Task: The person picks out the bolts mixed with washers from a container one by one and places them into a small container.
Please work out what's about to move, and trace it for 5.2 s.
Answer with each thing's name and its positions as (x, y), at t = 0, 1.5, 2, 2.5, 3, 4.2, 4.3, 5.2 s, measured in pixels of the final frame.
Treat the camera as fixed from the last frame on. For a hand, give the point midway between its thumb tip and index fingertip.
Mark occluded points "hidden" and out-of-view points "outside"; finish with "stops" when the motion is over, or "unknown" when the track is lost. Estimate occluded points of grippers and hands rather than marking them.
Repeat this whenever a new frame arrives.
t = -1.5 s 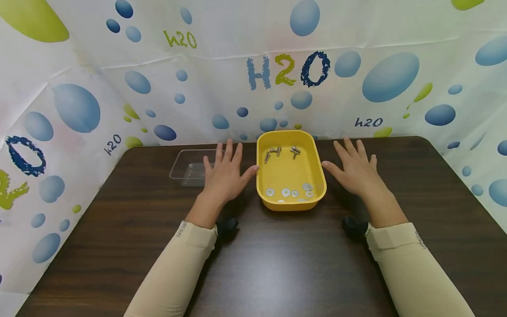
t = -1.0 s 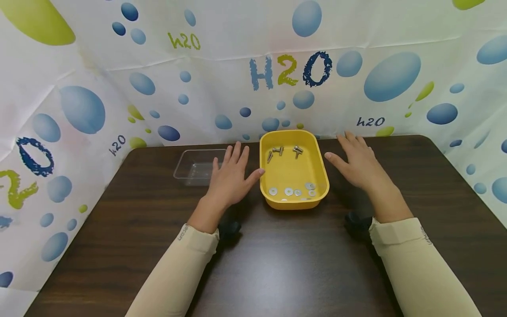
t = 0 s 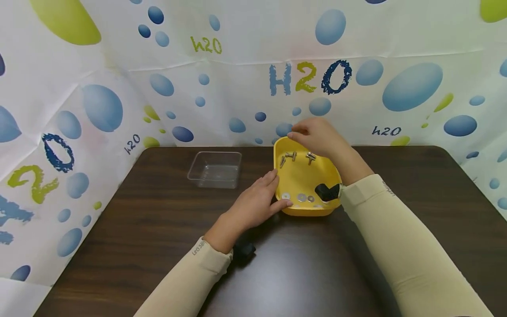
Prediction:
silver metal bolt: (294, 156) (289, 157) (288, 154) (282, 144) (249, 134) (200, 167) stops
left hand: (278, 189) (277, 191) (276, 190) (232, 170) (193, 166) (188, 167) unknown
right hand: (283, 133) (287, 161) (285, 156) (278, 147) (247, 137) (199, 170) (199, 172) (198, 176)

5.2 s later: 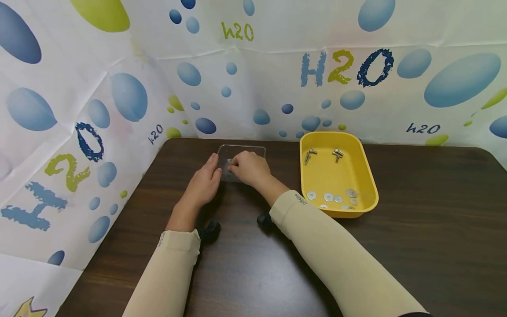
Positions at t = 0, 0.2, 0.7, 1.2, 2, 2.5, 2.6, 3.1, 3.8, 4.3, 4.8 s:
silver metal bolt: (230, 165) (228, 165) (231, 165) (230, 166) (247, 164) stops
right hand: (223, 169) (223, 170) (223, 170) (223, 169) (238, 142) (277, 118) (286, 118) (305, 132) (308, 150) (306, 156) (309, 157)

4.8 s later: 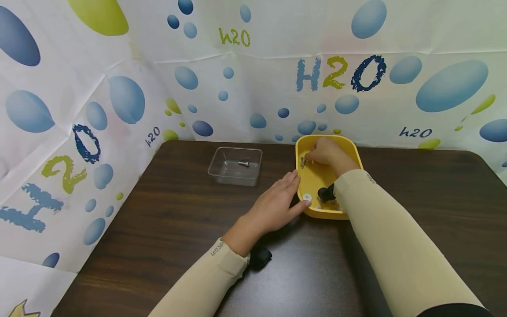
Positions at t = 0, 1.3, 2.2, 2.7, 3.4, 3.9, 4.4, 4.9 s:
silver metal bolt: (307, 156) (309, 147) (259, 137) (232, 158) (229, 169) (230, 173) (230, 174) (228, 177)
right hand: (305, 159) (300, 149) (252, 139) (226, 161) (224, 170) stops

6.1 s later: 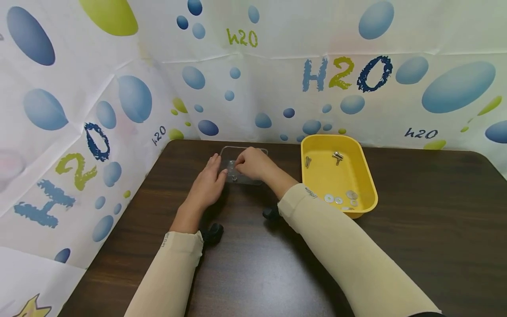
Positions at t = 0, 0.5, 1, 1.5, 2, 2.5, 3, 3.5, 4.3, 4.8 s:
left hand: (217, 162) (239, 159) (282, 176) (303, 188) unknown
right hand: (229, 167) (251, 138) (290, 133) (306, 152) (303, 161) (304, 164) (304, 163) (302, 161) (302, 161) (300, 158)

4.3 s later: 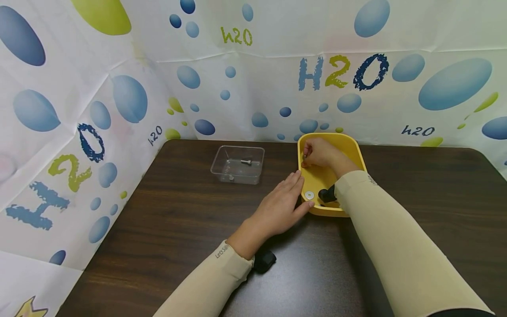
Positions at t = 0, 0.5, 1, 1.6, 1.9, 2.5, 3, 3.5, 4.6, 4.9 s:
silver metal bolt: (306, 156) (305, 152) (306, 145) (300, 134) (288, 131) (261, 143) (241, 156) (238, 165) (238, 169) (237, 171)
right hand: (298, 161) (297, 157) (299, 148) (293, 139) (280, 135) (253, 145) (235, 160) (233, 169) stops

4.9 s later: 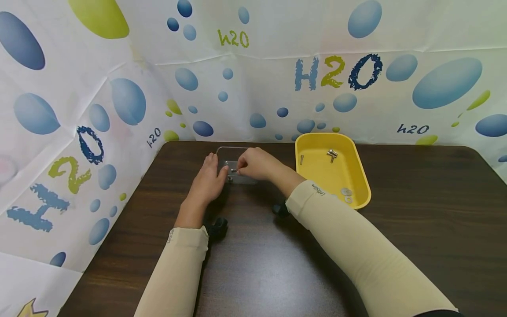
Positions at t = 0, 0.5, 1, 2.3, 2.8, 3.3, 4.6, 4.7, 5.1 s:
left hand: (216, 160) (215, 160) (220, 157) (290, 176) unknown
right hand: (232, 173) (231, 170) (242, 153) (294, 153) (296, 158) (295, 163) (297, 166) (297, 165) (295, 158)

